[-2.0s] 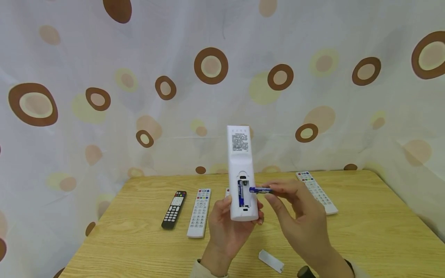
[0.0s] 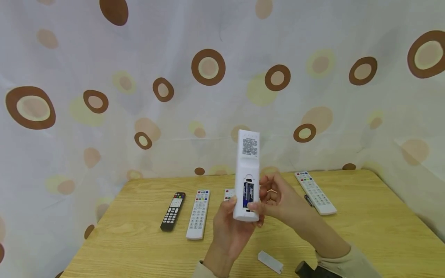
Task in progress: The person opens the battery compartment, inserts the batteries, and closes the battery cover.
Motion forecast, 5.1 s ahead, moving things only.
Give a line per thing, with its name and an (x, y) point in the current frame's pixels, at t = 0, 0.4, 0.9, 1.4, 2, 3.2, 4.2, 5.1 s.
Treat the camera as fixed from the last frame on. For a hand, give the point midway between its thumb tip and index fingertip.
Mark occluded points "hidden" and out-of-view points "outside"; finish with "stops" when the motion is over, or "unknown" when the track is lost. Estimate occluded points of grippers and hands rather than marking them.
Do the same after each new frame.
white remote with text label: (248, 175) (238, 174) (239, 175) (248, 185) (266, 197) (266, 197) (264, 199) (257, 204)
white battery cover: (270, 262) (270, 262) (266, 261) (276, 227) (275, 207) (268, 209) hidden hidden
left hand: (250, 188) (241, 183) (243, 184) (254, 193) (269, 206) (272, 206) (277, 219) (269, 224)
right hand: (259, 191) (266, 232) (277, 260) (282, 221) (283, 195) (270, 200) (294, 204) (297, 219)

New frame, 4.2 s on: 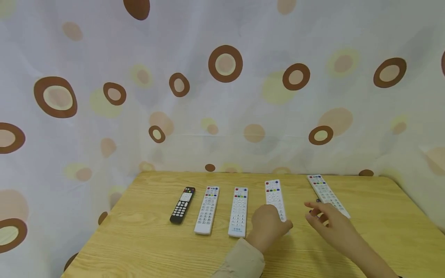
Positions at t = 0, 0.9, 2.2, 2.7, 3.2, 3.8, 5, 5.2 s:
white remote with text label: (275, 200) (267, 204) (264, 209) stops
white remote with QR code: (327, 195) (327, 195) (327, 195) (326, 198) (327, 196) (327, 195) (311, 193) hidden
left hand: (287, 221) (278, 226) (293, 223) (310, 229) (317, 239) (316, 240) (300, 217) (305, 213)
right hand: (306, 208) (308, 223) (320, 218) (340, 205) unknown

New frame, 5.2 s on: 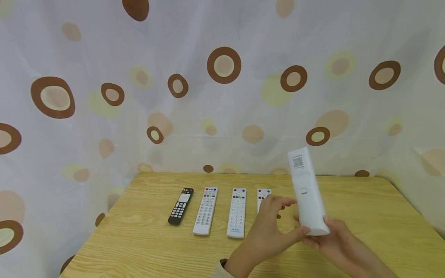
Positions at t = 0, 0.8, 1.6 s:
white remote with QR code: (308, 192) (299, 206) (295, 210)
white battery cover: (310, 208) (302, 223) (297, 227)
left hand: (303, 212) (302, 221) (296, 224)
right hand: (315, 209) (309, 225) (305, 228)

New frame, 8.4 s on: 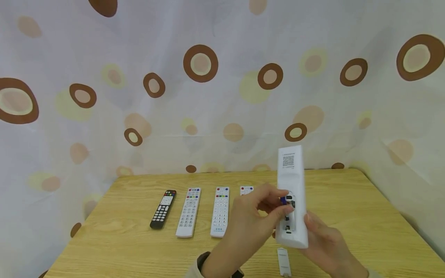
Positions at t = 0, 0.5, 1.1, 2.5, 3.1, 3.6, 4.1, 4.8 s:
white remote with QR code: hidden (292, 195) (305, 192) (323, 181) (323, 183) (331, 182) (330, 182) (315, 182)
blue battery: (284, 202) (286, 209) (300, 209) (318, 192) (317, 194) (324, 194) (324, 198) (309, 200)
blue battery: hidden hidden hidden (297, 202) hidden hidden (293, 199) (281, 196)

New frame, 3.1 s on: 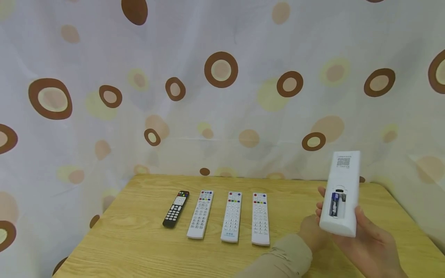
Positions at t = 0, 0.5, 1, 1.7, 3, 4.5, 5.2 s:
white remote with QR code: (341, 193) (350, 193) (348, 192) (332, 191) (319, 193) (320, 195) (308, 194)
blue battery: (334, 205) (341, 205) (341, 209) (325, 210) (312, 206) (315, 212) (304, 212)
blue battery: hidden hidden (308, 207) (294, 204) (320, 214) (322, 212) (311, 212)
right hand: (345, 193) (352, 193) (351, 194) (333, 195) (324, 201) (325, 200) (315, 203)

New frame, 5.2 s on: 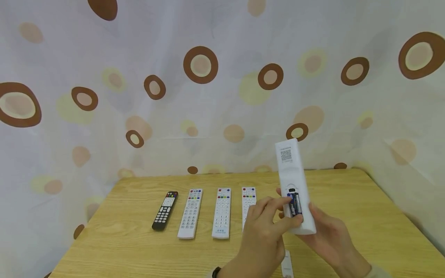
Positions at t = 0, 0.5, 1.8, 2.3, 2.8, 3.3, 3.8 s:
white remote with QR code: (294, 186) (292, 188) (289, 185) (289, 185) (293, 184) (281, 186) (275, 188)
white battery cover: (287, 265) (287, 265) hidden hidden hidden (261, 213) (273, 210)
blue battery: (291, 205) (290, 208) (288, 204) (288, 204) (291, 203) (281, 207) hidden
blue battery: (298, 204) (296, 205) (295, 203) (295, 204) (298, 203) (287, 206) hidden
right hand: (301, 195) (298, 196) (295, 189) (296, 189) (299, 188) (289, 192) (283, 199)

